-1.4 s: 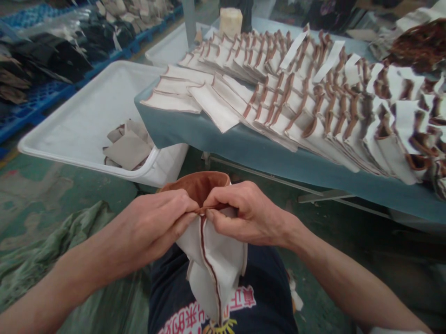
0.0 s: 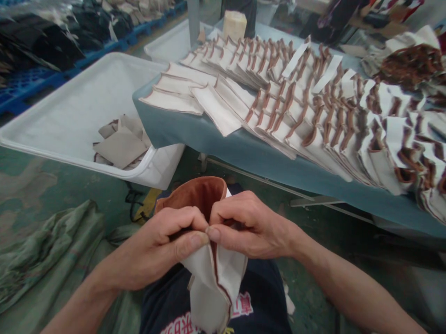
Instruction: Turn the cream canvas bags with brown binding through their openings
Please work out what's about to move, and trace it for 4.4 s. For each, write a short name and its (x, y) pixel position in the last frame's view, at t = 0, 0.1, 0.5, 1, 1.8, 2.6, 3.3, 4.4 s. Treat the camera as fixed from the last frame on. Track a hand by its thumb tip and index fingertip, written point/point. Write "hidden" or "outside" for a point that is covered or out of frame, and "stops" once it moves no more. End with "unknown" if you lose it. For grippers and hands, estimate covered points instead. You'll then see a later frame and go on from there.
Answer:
cream canvas bag with brown lining: (210, 258) (211, 256) (209, 254) (219, 264) (222, 267) (219, 298) (217, 279) (210, 294)
left hand: (207, 232)/(198, 250) (211, 233)/(193, 251) (201, 227)/(189, 243) (210, 235)/(192, 264) (176, 239)/(174, 256) (220, 245)/(212, 259) (203, 221)/(207, 234) (177, 233)/(162, 264)
right hand: (198, 242)/(225, 241) (195, 251)/(228, 241) (210, 234)/(218, 244) (219, 259)/(226, 255) (250, 246)/(261, 220) (208, 303)/(249, 239) (207, 230)/(224, 228) (199, 253)/(227, 249)

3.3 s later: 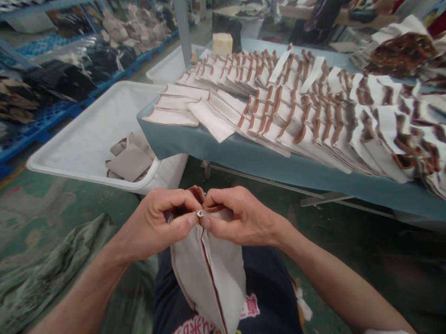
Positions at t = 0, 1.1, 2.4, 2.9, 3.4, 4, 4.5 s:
cream canvas bag with brown lining: (208, 264) (198, 271) (207, 257) (201, 261) (197, 268) (209, 272) (211, 280)
left hand: (196, 216)/(199, 228) (171, 223)/(159, 249) (186, 227)/(204, 228) unknown
right hand: (199, 224)/(215, 222) (189, 239)/(209, 233) (205, 224)/(219, 224) (213, 223)/(207, 232) (209, 223)/(206, 233) (201, 232)/(217, 240) (218, 230)/(226, 235)

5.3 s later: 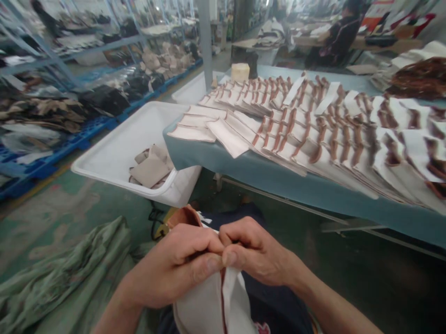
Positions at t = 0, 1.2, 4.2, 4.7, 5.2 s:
cream canvas bag with brown lining: (211, 289) (200, 262) hidden hidden (207, 194)
white fabric strip: (293, 90) (293, 90) (293, 89) (282, 63) (228, 148)
left hand: (225, 252)/(213, 276) (203, 228)/(202, 241) unknown
right hand: (219, 265)/(245, 261) (205, 206)/(230, 223) (293, 83)/(299, 86) (283, 68)/(287, 74) (229, 145)/(239, 165)

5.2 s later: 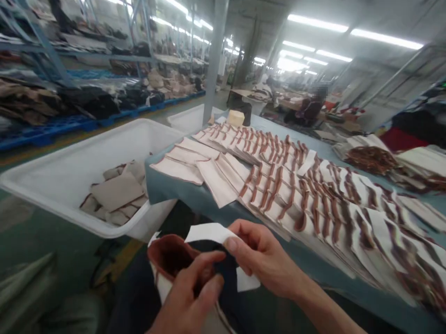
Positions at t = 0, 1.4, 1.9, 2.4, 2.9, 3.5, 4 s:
cream canvas bag with brown lining: (180, 274) outside outside outside outside outside outside
white fabric strip: (220, 237) outside outside outside outside outside outside
left hand: (213, 276)/(215, 273) outside outside outside outside outside outside
right hand: (222, 237)/(229, 251) outside outside outside outside outside outside

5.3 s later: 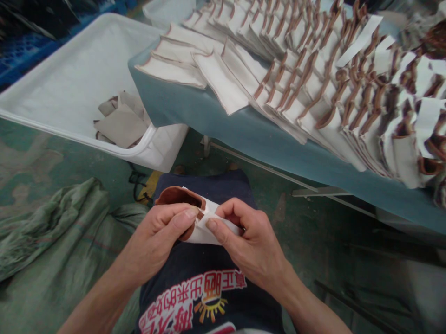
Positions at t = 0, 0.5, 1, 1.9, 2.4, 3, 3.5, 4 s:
cream canvas bag with brown lining: (197, 218) (194, 214) (190, 212) (192, 215) (192, 213) (189, 208) (194, 201) (190, 203)
white fabric strip: (213, 221) (212, 218) (209, 218) (211, 224) (213, 223) (211, 221) (210, 216) (207, 212)
left hand: (195, 209)/(176, 240) (193, 208)/(176, 239) (191, 209)/(175, 237) (196, 237)/(204, 236) (198, 230)/(200, 232) (200, 224)/(202, 227) (190, 207)/(197, 216) (191, 207)/(193, 210)
right hand: (207, 221)/(217, 230) (204, 218)/(215, 226) (198, 215)/(210, 222) (193, 222)/(212, 227) (195, 220)/(211, 226) (195, 217)/(210, 225) (192, 206)/(208, 215) (194, 206)/(201, 212)

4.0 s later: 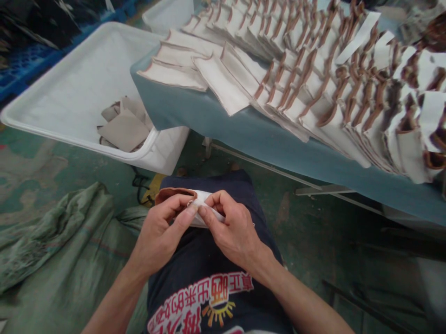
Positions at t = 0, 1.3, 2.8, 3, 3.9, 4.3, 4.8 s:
cream canvas bag with brown lining: (195, 204) (194, 217) (210, 238) (212, 239) (214, 241) (208, 229) (207, 231)
white fabric strip: (213, 212) (188, 241) (204, 267) (207, 266) (203, 262) (214, 244) (223, 263)
left hand: (197, 207)/(199, 210) (179, 225)/(178, 235) (197, 229)/(195, 247) (199, 227)/(198, 242) (208, 223)/(198, 237) (213, 210)/(211, 218) (205, 238)/(207, 238)
right hand: (199, 206)/(207, 213) (195, 239)/(196, 245) (207, 221)/(221, 239) (212, 214)/(216, 233) (214, 217)/(214, 224) (216, 202)/(214, 210) (216, 239)/(217, 230)

